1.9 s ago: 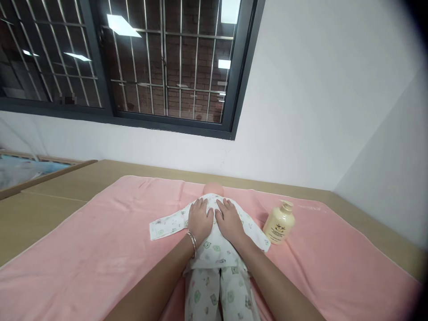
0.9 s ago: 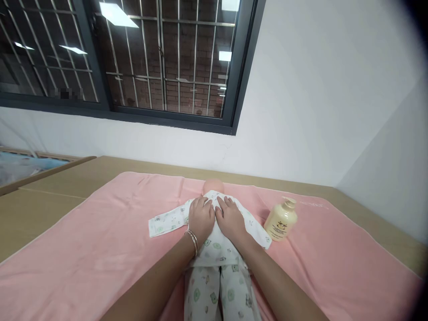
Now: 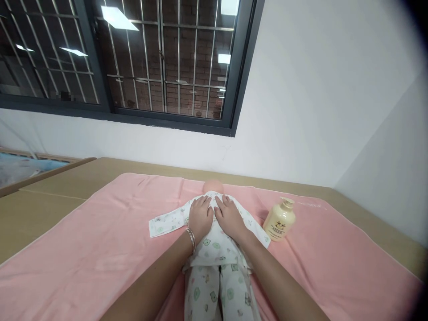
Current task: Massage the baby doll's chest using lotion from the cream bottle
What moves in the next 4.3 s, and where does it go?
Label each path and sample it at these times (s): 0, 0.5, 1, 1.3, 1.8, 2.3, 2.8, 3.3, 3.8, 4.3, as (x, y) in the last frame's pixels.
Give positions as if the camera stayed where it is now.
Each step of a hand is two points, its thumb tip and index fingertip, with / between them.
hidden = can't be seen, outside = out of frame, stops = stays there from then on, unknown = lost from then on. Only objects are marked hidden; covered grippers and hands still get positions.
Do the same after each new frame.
right hand: (217, 207)/(216, 197) (217, 209)/(217, 201) (219, 208)/(216, 208) (219, 207)/(218, 197) (219, 207)/(218, 197) (219, 207)/(218, 197) (217, 212)/(215, 203) (216, 212)/(215, 199) (215, 211)/(216, 199) (226, 205)/(222, 204)

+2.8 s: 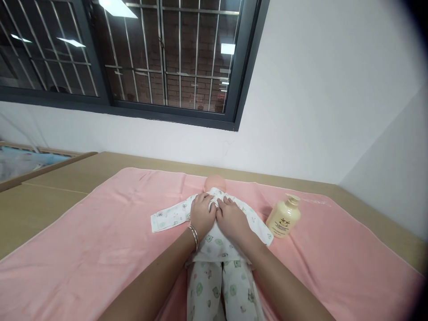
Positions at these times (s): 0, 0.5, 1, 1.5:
right hand: (219, 208)/(217, 199) (218, 208)/(217, 195) (218, 207)/(219, 195) (229, 201)/(224, 200)

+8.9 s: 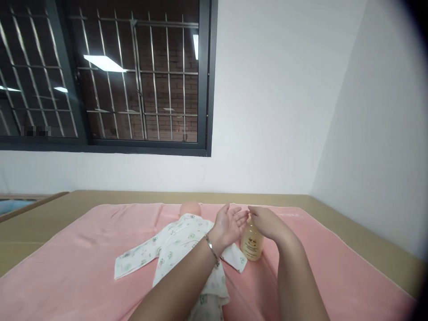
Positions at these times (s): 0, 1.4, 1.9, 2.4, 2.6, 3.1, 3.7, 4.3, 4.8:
baby doll in white patterned pajamas: (187, 259) (187, 259) (187, 259) (187, 259) (185, 272) (187, 273) (188, 272) stops
left hand: (230, 203)/(242, 207) (146, 246)/(173, 228) unknown
right hand: (255, 215)/(247, 213) (116, 302)/(108, 264) outside/(88, 292) (187, 227)/(190, 201) (180, 234)/(177, 218) (184, 242)/(183, 227) (182, 245)/(177, 231) (192, 235)/(194, 222) (191, 235)/(192, 223)

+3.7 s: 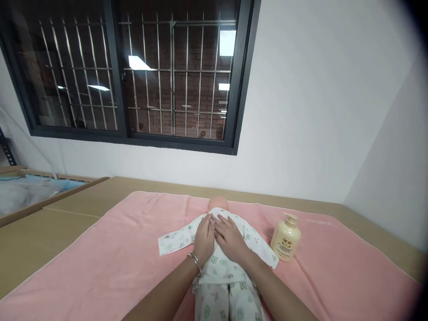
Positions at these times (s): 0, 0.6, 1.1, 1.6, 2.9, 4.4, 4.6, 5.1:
left hand: (212, 222)/(214, 215) (213, 227)/(212, 215) (212, 228)/(213, 215) (215, 224)/(217, 217) (215, 226)/(217, 224) (215, 226)/(217, 217) (215, 226)/(217, 222) (217, 226)/(218, 215)
right hand: (217, 232)/(210, 220) (224, 225)/(224, 214) (224, 225)/(222, 215) (224, 226)/(223, 220) (223, 229)/(223, 223) (223, 226)/(220, 217) (223, 226)/(221, 223) (224, 226)/(222, 215)

